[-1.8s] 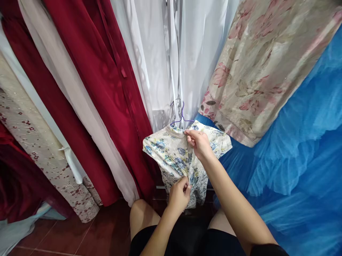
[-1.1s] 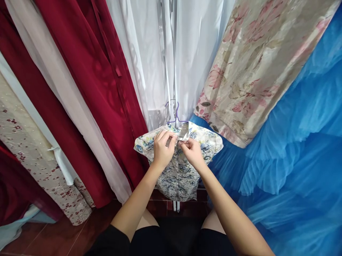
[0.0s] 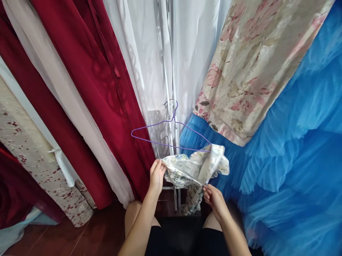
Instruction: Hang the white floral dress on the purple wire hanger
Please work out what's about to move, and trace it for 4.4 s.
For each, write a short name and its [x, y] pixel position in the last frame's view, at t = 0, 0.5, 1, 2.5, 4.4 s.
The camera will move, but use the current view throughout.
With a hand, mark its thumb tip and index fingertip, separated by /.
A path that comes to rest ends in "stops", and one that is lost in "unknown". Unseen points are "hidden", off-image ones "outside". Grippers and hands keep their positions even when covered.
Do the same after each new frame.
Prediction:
white floral dress: [193, 171] [190, 207] [205, 202] [168, 162] [175, 166]
left hand: [162, 161]/[162, 163] [197, 181]/[199, 179] unknown
right hand: [203, 184]/[204, 191] [186, 194]/[181, 187] [216, 192]/[219, 194] [194, 150]/[187, 147] [213, 133]/[201, 141]

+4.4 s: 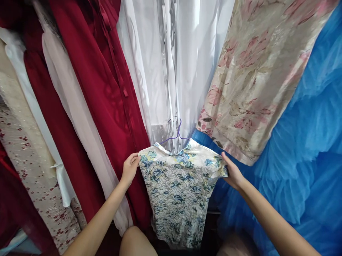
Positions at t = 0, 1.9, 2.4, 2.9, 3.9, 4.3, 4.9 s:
white floral dress: [179, 186] hidden [168, 186] [172, 188] [178, 187] [177, 187] [172, 182]
purple wire hanger: [178, 139] hidden [169, 141] stops

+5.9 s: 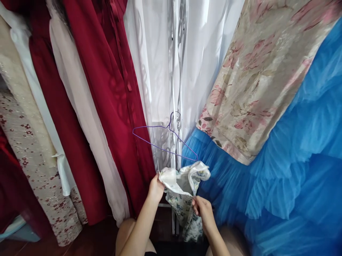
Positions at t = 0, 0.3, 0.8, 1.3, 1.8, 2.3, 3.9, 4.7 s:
white floral dress: [184, 188] [191, 213] [206, 213] [192, 183] [177, 181] [173, 175] [179, 181] [180, 179]
purple wire hanger: [166, 139] [166, 139] [166, 139] [166, 139] [166, 139] [166, 139] [191, 129] [186, 138]
right hand: [193, 194]/[192, 205] [188, 201]/[187, 192] [212, 188]/[213, 193] [197, 139]/[197, 141] [195, 143]/[190, 141] [197, 145]/[194, 147] [227, 154]/[224, 156] [189, 195]/[187, 205]

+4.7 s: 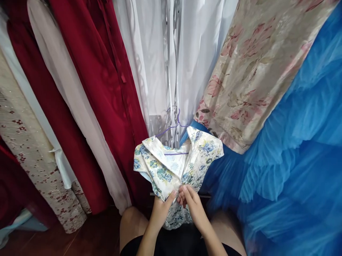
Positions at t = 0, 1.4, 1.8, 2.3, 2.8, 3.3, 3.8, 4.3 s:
white floral dress: [177, 171] [178, 170] [178, 170] [178, 170] [185, 166] [201, 171] [190, 200] [190, 200]
left hand: [174, 192]/[169, 180] [180, 195]/[184, 196] [177, 183]/[182, 180] [164, 128]/[166, 132] unknown
right hand: [186, 185]/[184, 194] [185, 147]/[184, 154] [184, 134]/[182, 139] [178, 147]/[183, 153] [185, 157]/[186, 162] [216, 174]/[217, 175] [193, 191]/[182, 185] [198, 185]/[201, 186]

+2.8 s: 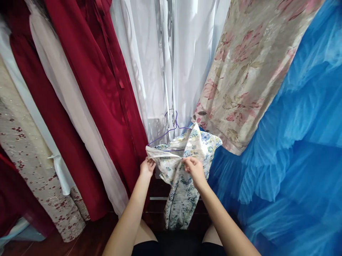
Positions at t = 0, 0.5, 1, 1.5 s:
white floral dress: [183, 167] [200, 172] [188, 201] [189, 201]
right hand: [183, 158]/[184, 164] [215, 174]/[216, 176] [190, 192]/[181, 186] [195, 186]/[199, 187]

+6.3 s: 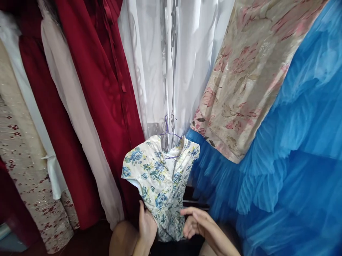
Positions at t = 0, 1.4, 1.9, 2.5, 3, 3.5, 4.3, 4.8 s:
white floral dress: [160, 183] [166, 177] [166, 177] [170, 182] [166, 169] [177, 181] [182, 223] [192, 182]
left hand: [146, 195]/[155, 188] [171, 206]/[168, 200] [172, 208]/[173, 211] [161, 159]/[163, 150] [131, 137]/[134, 138] [151, 174]/[152, 173] [184, 201]/[187, 192] [178, 192]/[175, 198]
right hand: [191, 209]/[180, 212] [165, 204]/[165, 218] [169, 151]/[166, 159] [170, 148]/[168, 157] [167, 164]/[167, 172] [180, 178]/[178, 186] [184, 199]/[182, 204] [205, 148]/[206, 149]

